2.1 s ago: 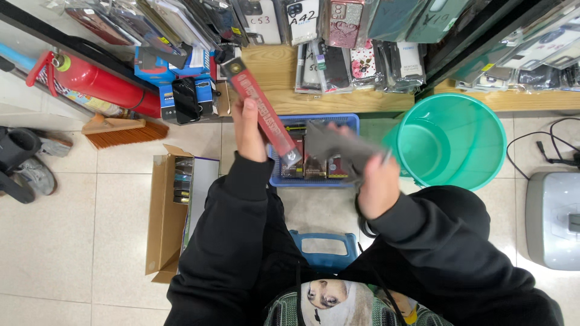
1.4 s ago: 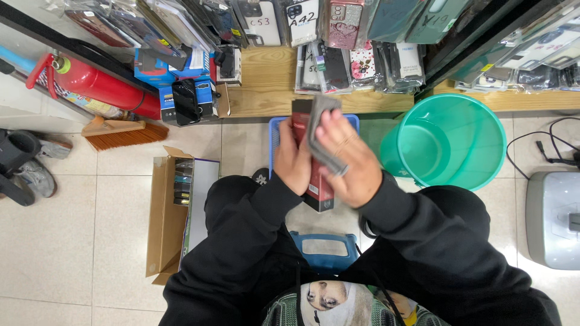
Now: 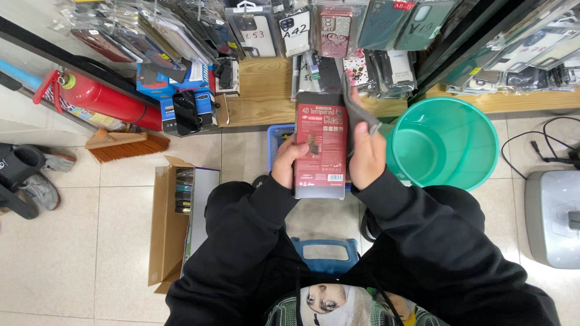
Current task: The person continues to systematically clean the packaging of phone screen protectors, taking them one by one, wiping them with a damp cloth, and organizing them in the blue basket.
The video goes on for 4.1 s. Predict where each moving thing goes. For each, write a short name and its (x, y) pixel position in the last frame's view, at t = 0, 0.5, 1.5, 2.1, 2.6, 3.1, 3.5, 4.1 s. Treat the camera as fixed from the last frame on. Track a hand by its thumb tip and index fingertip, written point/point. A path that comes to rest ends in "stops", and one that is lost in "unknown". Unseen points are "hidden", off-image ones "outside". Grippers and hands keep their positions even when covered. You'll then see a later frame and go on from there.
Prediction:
red tempered glass box: (321, 147) (289, 128) (282, 128) (313, 149) (318, 179) (262, 238) (121, 247) (165, 227)
gray cleaning cloth: (358, 109) (302, 159) (293, 166) (358, 106) (322, 170) (344, 162) (366, 160) (350, 172)
left hand: (310, 146)/(315, 126) (255, 120)/(303, 113) (255, 130)/(288, 113) (299, 142)/(303, 114) (333, 195)/(305, 144) (280, 276)/(233, 210) (150, 248)/(101, 242) (183, 226)/(155, 226)
right hand: (363, 121)/(348, 95) (289, 214)/(271, 182) (288, 218)/(271, 179) (383, 83)/(372, 91) (353, 195)/(323, 158) (370, 138)/(348, 138) (381, 137)/(378, 138) (353, 148)/(350, 154)

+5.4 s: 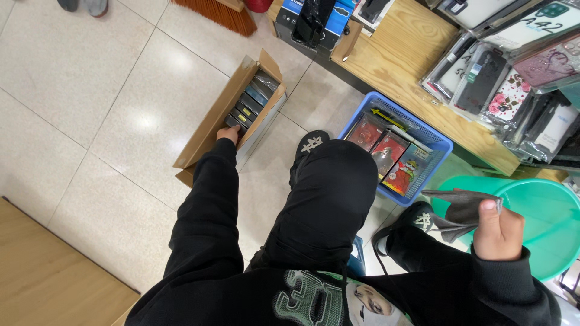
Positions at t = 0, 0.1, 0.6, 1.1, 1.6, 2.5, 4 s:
gray cleaning cloth: (459, 211) (461, 213) (490, 206) (489, 217) (541, 219) (546, 186) outside
red and black gorilla-print box: (388, 153) (388, 153) (388, 153) (388, 153) (388, 153) (388, 153) (399, 157)
long open cardboard box: (232, 120) (232, 120) (233, 122) (243, 127) (238, 134) stops
left hand: (239, 126)/(238, 133) (238, 125)/(236, 133) (258, 142)/(241, 140) (258, 143)/(256, 141) (258, 154)/(244, 136) (562, 170)/(558, 158) (385, 171)/(377, 160)
right hand: (489, 200)/(462, 193) (490, 202)/(461, 196) (533, 205)/(520, 230) (525, 212)/(522, 240) outside/(574, 212) outside/(570, 193) outside

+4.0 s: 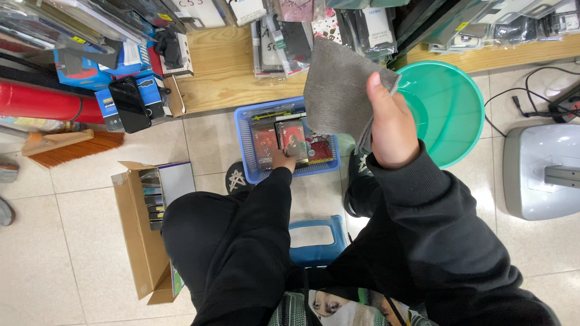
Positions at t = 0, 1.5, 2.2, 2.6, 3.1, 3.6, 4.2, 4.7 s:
gray cleaning cloth: (343, 92) (313, 128) (323, 127) (319, 120) (319, 121) (323, 125) (314, 146) (314, 138)
red and black gorilla-print box: (293, 140) (258, 115) (269, 123) (264, 120) (266, 118) (268, 124) (261, 133) (248, 128)
left hand: (295, 158)/(286, 153) (254, 178)/(250, 108) (275, 198)/(258, 121) (255, 171)/(249, 126) (255, 160)/(254, 118) (283, 197)/(255, 121) (241, 153)/(244, 115) (218, 137)/(244, 112)
right hand: (375, 75)/(370, 86) (303, 120)/(285, 135) (317, 129)/(302, 158) (312, 125)/(303, 149) (313, 126)/(304, 151) (316, 121)/(301, 150) (300, 148)/(290, 144) (308, 169)/(298, 124)

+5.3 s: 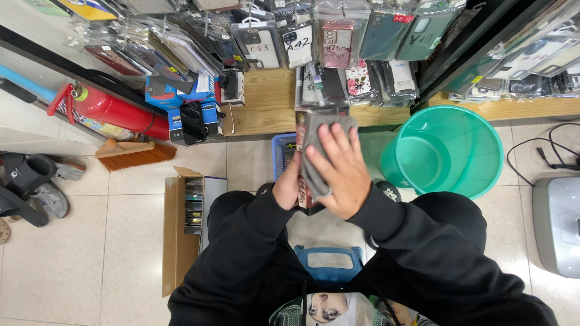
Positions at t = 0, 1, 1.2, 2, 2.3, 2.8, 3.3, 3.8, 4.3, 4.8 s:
gray cleaning cloth: (322, 149) (313, 152) (333, 130) (315, 159) (336, 136) (357, 139) (321, 152) (373, 140) (350, 162) (359, 134)
red and black gorilla-print box: (313, 161) (309, 168) (326, 183) (310, 174) (330, 193) (301, 164) (310, 178) (327, 168) (327, 178) (334, 175)
left hand: (296, 144)/(319, 136) (294, 149)/(310, 131) (311, 159)/(324, 137) (295, 152)/(314, 138) (313, 162)/(330, 137) (288, 147)/(296, 119) (299, 149)/(308, 126) (326, 189)/(322, 136) (331, 208)/(324, 152) (331, 213)/(327, 154)
right hand: (307, 196)/(306, 148) (308, 195)/(301, 148) (338, 152)/(330, 110) (308, 199)/(304, 151) (340, 155)/(334, 111) (370, 149)/(355, 140) (320, 182)/(313, 140) (393, 148)/(359, 121) (364, 210)/(330, 170) (380, 133)/(351, 128)

